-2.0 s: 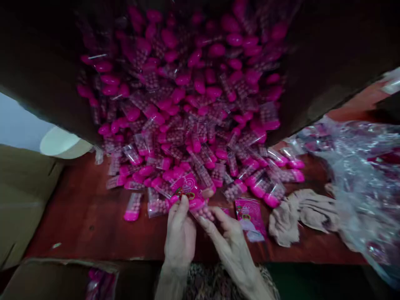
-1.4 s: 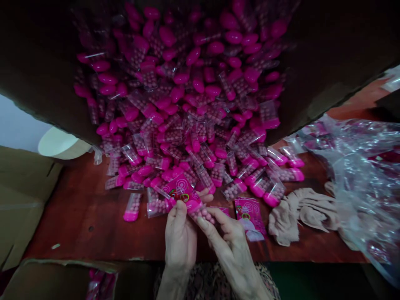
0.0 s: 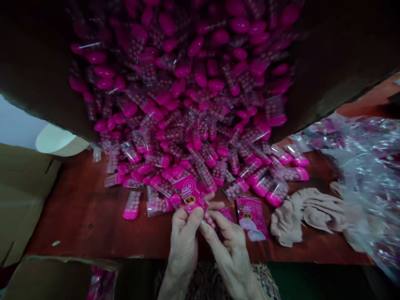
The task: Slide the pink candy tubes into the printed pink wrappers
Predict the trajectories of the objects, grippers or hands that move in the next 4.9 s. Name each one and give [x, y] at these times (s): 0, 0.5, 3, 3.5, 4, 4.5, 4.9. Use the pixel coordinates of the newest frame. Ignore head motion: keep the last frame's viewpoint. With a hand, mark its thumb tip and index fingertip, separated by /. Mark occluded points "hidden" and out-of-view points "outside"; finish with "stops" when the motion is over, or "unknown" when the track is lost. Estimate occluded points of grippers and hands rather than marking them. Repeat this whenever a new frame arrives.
printed pink wrapper: [190, 193] [188, 188] [252, 212] stops
pink-capped candy tube: [207, 217] [202, 211] [182, 208] stops
left hand: [202, 207]/[210, 204] [194, 204]/[202, 202] [293, 231]/[291, 218] [195, 214]/[202, 214] [220, 218]/[219, 210] [223, 214]/[223, 218] [220, 215]/[218, 223]
right hand: [202, 222]/[197, 214] [199, 220]/[194, 213] [302, 218]/[298, 217] [225, 217]/[221, 217] [234, 221]/[225, 216] [228, 221]/[230, 223] [228, 224]/[228, 244]

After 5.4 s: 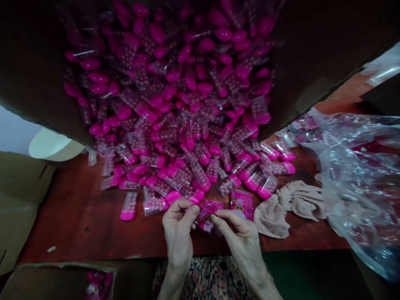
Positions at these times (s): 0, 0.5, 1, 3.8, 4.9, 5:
pink-capped candy tube: [175, 198] [175, 198] [172, 205] hidden [207, 212] [208, 214]
printed pink wrapper: [206, 217] [185, 220] [149, 213] [184, 196] [190, 193] [191, 193]
left hand: [196, 206]/[192, 208] [189, 215]/[185, 212] [148, 206]/[145, 204] [193, 201]/[189, 196] [199, 203]/[198, 199] [200, 205]/[198, 200]
right hand: [214, 216]/[212, 219] [196, 222]/[195, 225] [175, 209]/[178, 194] unknown

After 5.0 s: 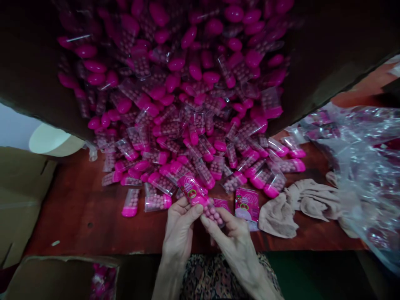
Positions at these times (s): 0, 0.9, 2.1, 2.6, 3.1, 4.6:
pink-capped candy tube: [212, 212] [205, 211] [208, 216] [190, 219] [64, 229] [64, 229]
printed pink wrapper: [194, 191] [184, 192] [197, 208] [185, 215] [66, 228] [66, 228]
printed pink wrapper: [221, 205] [221, 205] [221, 205] [221, 205] [221, 205] [222, 218]
left hand: [204, 204]/[202, 198] [194, 205]/[195, 206] [204, 219]/[211, 226] [190, 226]/[194, 229] [108, 228]/[102, 231] [217, 209]/[211, 205]
right hand: [203, 216]/[207, 227] [201, 217]/[203, 231] [199, 229]/[204, 239] [190, 242]/[192, 242] [255, 206]/[254, 198] [225, 220]/[226, 238]

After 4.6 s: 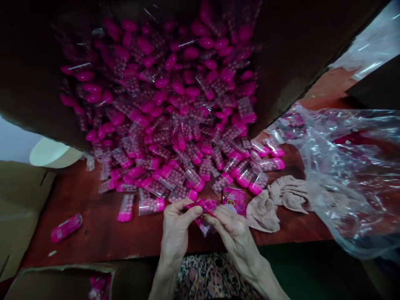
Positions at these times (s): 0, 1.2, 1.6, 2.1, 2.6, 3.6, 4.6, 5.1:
printed pink wrapper: [204, 212] [170, 206] [166, 206] [168, 201] [175, 199] [180, 196] [175, 193] [175, 190]
pink-capped candy tube: [179, 197] hidden [190, 219] [202, 206] [202, 203] [205, 197] [199, 199] [197, 201]
left hand: [202, 206]/[197, 202] [165, 195]/[162, 192] [159, 195]/[156, 190] [161, 191]/[157, 184] [166, 189]/[168, 181] [172, 189]/[176, 188] [175, 191]/[174, 192] [183, 195]/[181, 194]
right hand: [208, 215]/[211, 232] [196, 212]/[182, 204] [203, 232]/[189, 203] [210, 202]/[210, 196] [211, 203]/[214, 197] [210, 199]/[216, 196] [201, 203]/[211, 199] [196, 208]/[211, 204]

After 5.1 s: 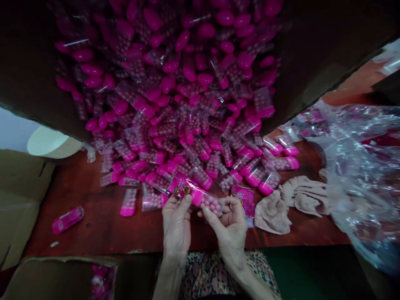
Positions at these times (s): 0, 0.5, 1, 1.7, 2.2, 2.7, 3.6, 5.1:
printed pink wrapper: [182, 187] [182, 188] [185, 185] [176, 190] [166, 201] [169, 197] [181, 194] [193, 172]
pink-capped candy tube: [207, 201] [208, 201] [203, 198] [200, 207] [194, 215] [196, 212] [202, 212] [220, 201]
left hand: [191, 193]/[188, 192] [194, 195]/[190, 194] [194, 194]/[194, 196] [190, 198]/[193, 205] [183, 201]/[192, 197] [180, 201]/[193, 193] [199, 203]/[205, 193] [196, 190]/[190, 192]
right hand: [205, 207]/[221, 204] [206, 209]/[221, 204] [203, 206]/[213, 205] [196, 215]/[198, 213] [191, 223]/[193, 224] [195, 219]/[194, 220] [195, 220]/[194, 213] [219, 209]/[216, 211]

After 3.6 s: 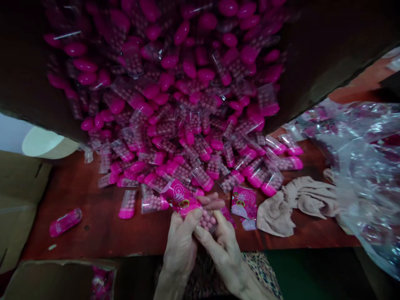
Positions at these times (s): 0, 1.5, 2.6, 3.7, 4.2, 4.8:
pink-capped candy tube: [66, 223] [66, 223] [66, 223] [66, 223] [83, 211] [104, 197]
printed pink wrapper: [67, 222] [67, 222] [67, 222] [67, 222] [84, 210] [106, 196]
printed pink wrapper: [181, 197] [198, 179] [190, 186] [135, 199] [75, 201] [101, 207]
pink-capped candy tube: [203, 217] [229, 212] [212, 209] [140, 202] [74, 204] [101, 209]
pink-capped candy tube: [127, 204] [127, 204] [127, 204] [127, 204] [127, 204] [137, 203]
left hand: [201, 208]/[206, 197] [198, 197]/[191, 197] [206, 194]/[204, 193] [146, 209]/[151, 205] [82, 204]/[82, 207] [127, 196]/[120, 189]
right hand: [197, 226]/[195, 217] [222, 217]/[219, 218] [206, 216]/[201, 210] [176, 226]/[183, 238] [181, 227]/[177, 214] [176, 219]/[158, 204]

